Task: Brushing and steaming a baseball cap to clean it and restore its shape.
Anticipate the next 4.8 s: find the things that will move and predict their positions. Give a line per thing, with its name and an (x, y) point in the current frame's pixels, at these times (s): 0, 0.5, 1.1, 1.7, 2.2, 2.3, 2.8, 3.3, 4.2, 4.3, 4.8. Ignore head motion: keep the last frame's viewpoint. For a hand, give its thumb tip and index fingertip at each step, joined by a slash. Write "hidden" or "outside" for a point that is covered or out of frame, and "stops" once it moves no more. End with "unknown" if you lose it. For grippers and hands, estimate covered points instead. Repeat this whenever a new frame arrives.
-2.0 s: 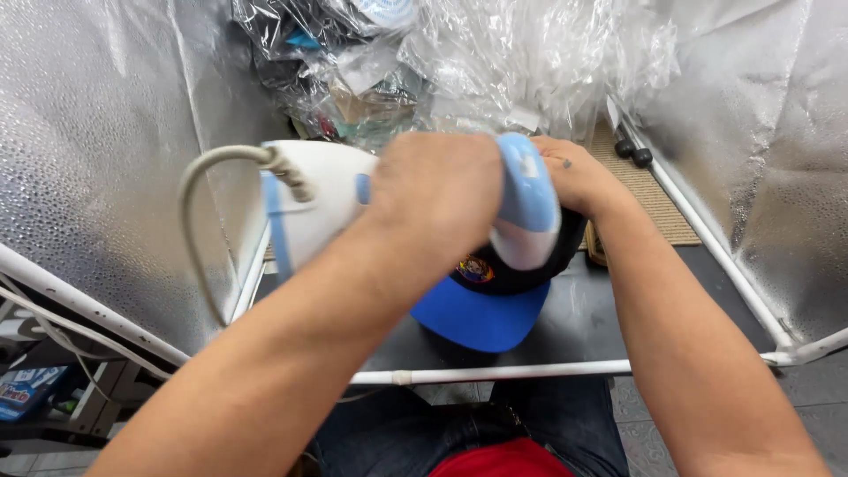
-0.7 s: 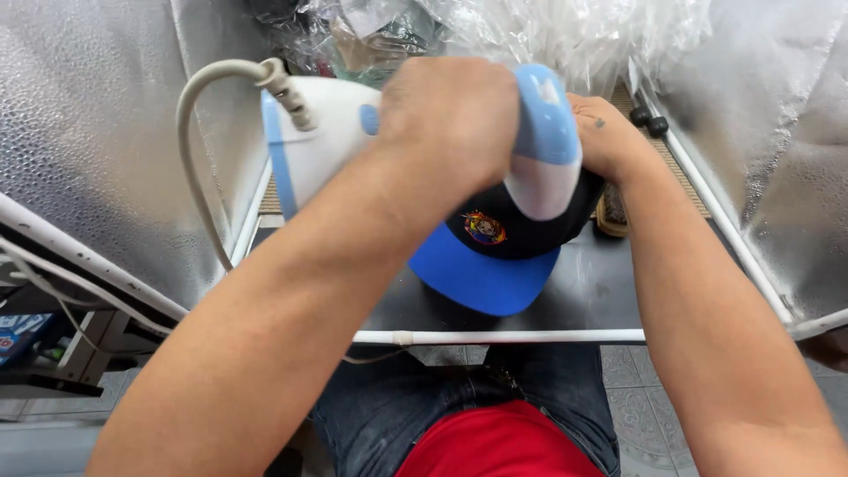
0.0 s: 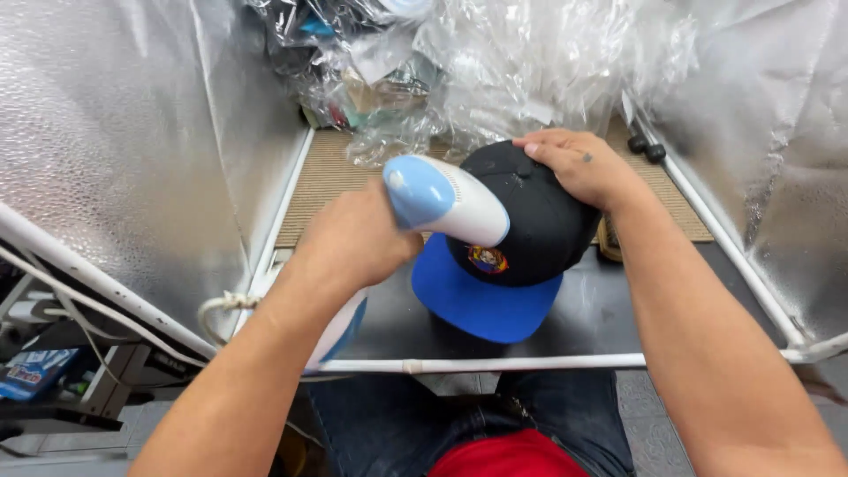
white and blue handheld steamer: (384, 238) (466, 140) (492, 121) (474, 112) (468, 118) (474, 120) (454, 216) (444, 234) (358, 266) (356, 266) (389, 274)
black baseball cap with blue brim: (510, 241) (524, 259) (521, 254) (511, 254) (508, 242) (517, 244) (511, 248) (533, 242) (498, 216) (500, 220) (500, 208)
left hand: (420, 240)/(384, 204) (532, 143)/(519, 141) (537, 139)/(530, 136) (544, 125)/(541, 124) (528, 139)/(522, 121) (534, 144)/(523, 125) (510, 222)/(461, 180) (500, 232)/(471, 188) (367, 266)/(362, 251) (366, 267)/(366, 248) (399, 270)/(407, 261)
right hand: (527, 147)/(519, 146) (568, 133)/(541, 140) (608, 185)/(584, 186) (594, 224)/(573, 224) (583, 136)/(560, 143) (578, 150)/(556, 156) (574, 151)/(542, 166) (623, 196)/(570, 195) (500, 141)/(502, 139) stops

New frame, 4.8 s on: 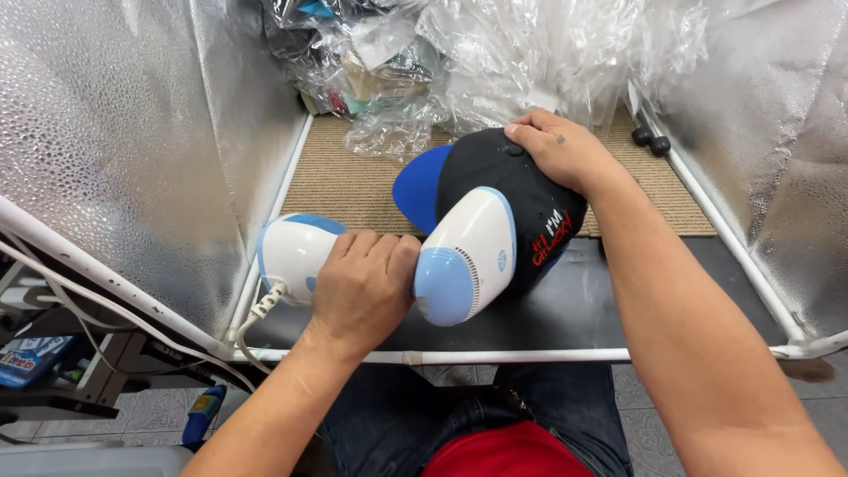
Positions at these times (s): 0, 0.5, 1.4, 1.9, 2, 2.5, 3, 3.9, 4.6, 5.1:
white and blue handheld steamer: (391, 265) (415, 271) (370, 259) (370, 259) (407, 268) (332, 151) (297, 130) stops
black baseball cap with blue brim: (504, 199) (490, 195) (503, 209) (502, 211) (495, 194) (496, 212) (494, 207) (499, 215) stops
wooden bristle brush: hidden hidden hidden hidden hidden hidden hidden (623, 203) (623, 172) (643, 172)
left hand: (400, 261)/(409, 253) (435, 265)/(444, 259) (373, 252)/(385, 247) (376, 254)/(385, 250) (419, 263)/(427, 263) (349, 167)/(316, 158) (315, 122)/(275, 122) (424, 230)/(379, 217) (427, 228)/(409, 222) (426, 233)/(414, 232)
right hand: (507, 129)/(509, 130) (510, 130)/(510, 131) (507, 132)/(509, 131) (507, 130)/(509, 131) (509, 130)/(512, 132) (508, 124)/(507, 125) (511, 122)/(508, 126) (626, 230)/(638, 220) (611, 191)/(635, 171) (649, 193)/(656, 171)

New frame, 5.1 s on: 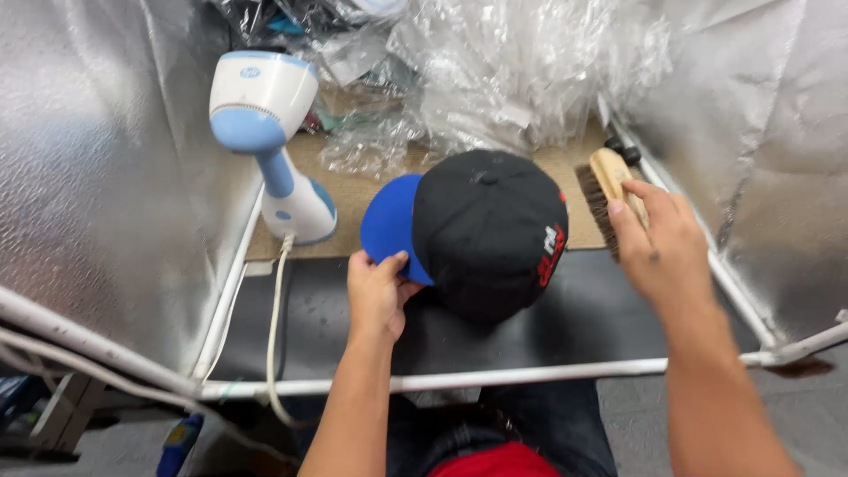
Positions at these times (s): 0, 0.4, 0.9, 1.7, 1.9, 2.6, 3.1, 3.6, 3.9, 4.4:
black baseball cap with blue brim: (473, 235) (488, 251) (493, 261) (484, 277) (481, 281) (521, 247) (520, 246) (498, 270) (501, 267) (501, 255)
wooden bristle brush: (611, 196) (603, 172) (510, 125) (437, 196) (430, 204) (396, 290) (370, 336) (496, 142) (570, 150) (626, 186)
left hand: (403, 252)/(390, 252) (417, 306)/(420, 299) (429, 328)/(428, 312) (459, 332)/(453, 319) (453, 331)/(468, 333) (500, 337)/(521, 334) (482, 328)/(514, 324) (496, 349)/(511, 335) (495, 348)/(513, 336) (508, 339)/(515, 322)
right hand: (620, 208)/(626, 185) (621, 192)/(620, 165) (521, 131)/(518, 113) (436, 232)/(452, 225) (443, 236)/(440, 215) (416, 318)/(414, 292) (383, 363)/(385, 342) (512, 156)/(510, 137) (585, 161)/(578, 155) (643, 213)/(649, 195)

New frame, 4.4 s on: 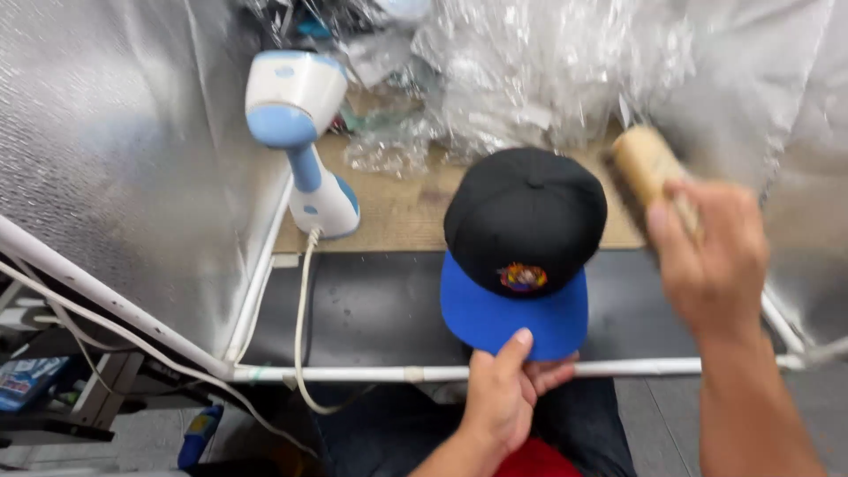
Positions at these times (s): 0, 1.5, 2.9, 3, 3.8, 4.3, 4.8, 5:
black baseball cap with blue brim: (521, 252) (527, 242) (508, 239) (510, 248) stops
wooden bristle brush: (649, 183) (568, 313) (492, 317) (586, 314) (629, 246) (552, 183) (588, 262) (630, 244)
left hand: (527, 332)/(534, 317) (509, 332)/(517, 315) (481, 333)/(472, 314) (484, 338)/(480, 318) (480, 325)/(477, 307) (483, 329)/(478, 316) stops
right hand: (666, 209)/(672, 192) (602, 349)/(584, 314) (518, 349)/(507, 320) (615, 350)/(604, 322) (635, 289)/(647, 248) (565, 208)/(561, 187) (584, 301)/(615, 274) (624, 282)/(652, 254)

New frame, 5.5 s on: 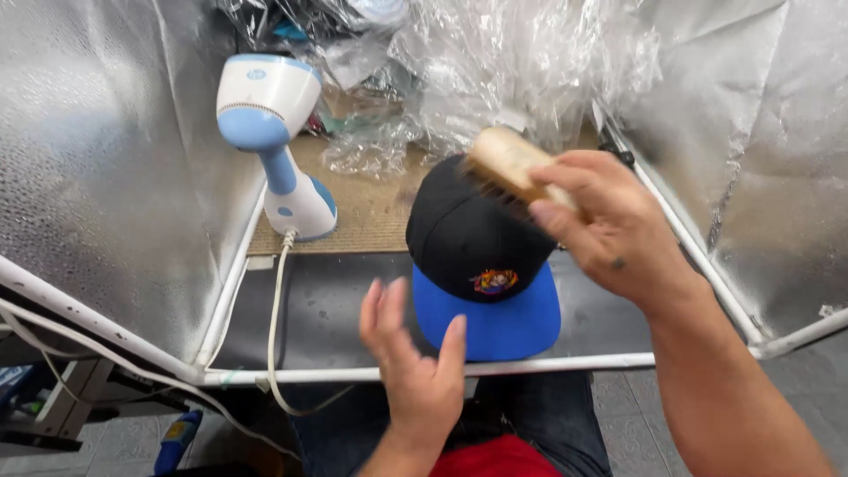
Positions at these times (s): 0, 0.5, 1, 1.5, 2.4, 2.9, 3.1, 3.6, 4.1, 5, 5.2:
wooden bristle brush: (519, 176) (482, 163) (469, 174) (587, 177) (530, 182) (552, 142) (508, 167) (424, 172) (453, 153) (479, 185) (409, 221)
left hand: (458, 323)/(399, 286) (531, 266)/(512, 228) (527, 272)/(510, 236) (522, 274)/(509, 239) (523, 271)/(511, 238) (527, 253)/(503, 201) (526, 198)/(494, 158) (433, 176)/(412, 180) (465, 153)/(443, 160) (484, 218)/(467, 193) (410, 234)/(403, 235)
right hand: (541, 209)/(535, 178) (496, 172)/(493, 150) (484, 192)/(473, 170) (606, 174)/(603, 160) (552, 200)/(552, 173) (565, 143)/(582, 130) (505, 197)/(519, 157) (506, 239)/(528, 214) (501, 242)/(526, 216) (509, 241)/(530, 217) (508, 239)/(529, 220)

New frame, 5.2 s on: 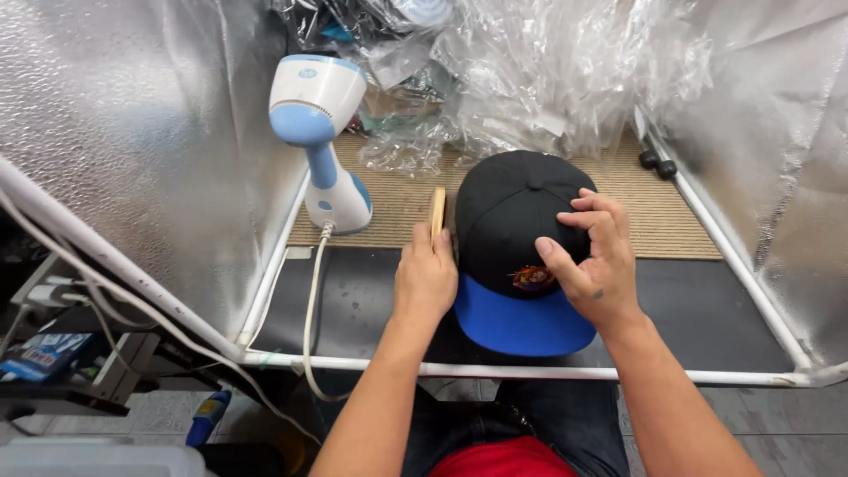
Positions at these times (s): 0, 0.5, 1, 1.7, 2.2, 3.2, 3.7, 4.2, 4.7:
wooden bristle brush: (441, 219) (435, 237) (457, 200) (437, 196) (520, 184) (504, 180) (577, 141) (623, 205) (580, 236)
left hand: (442, 232)/(435, 232) (435, 241)/(428, 250) (450, 213)/(445, 210) (438, 203)/(428, 207) (519, 216)/(511, 182) (565, 300)/(547, 257) (549, 318)/(544, 281) (548, 364)/(525, 318) (489, 338)/(498, 328)
right hand: (541, 240)/(563, 222) (544, 238)/(563, 221) (543, 232)/(561, 219) (546, 234)/(562, 220) (548, 231)/(561, 220) (524, 193)/(524, 179) (597, 127)/(593, 135) (643, 206)/(646, 196) (596, 275)/(617, 252)

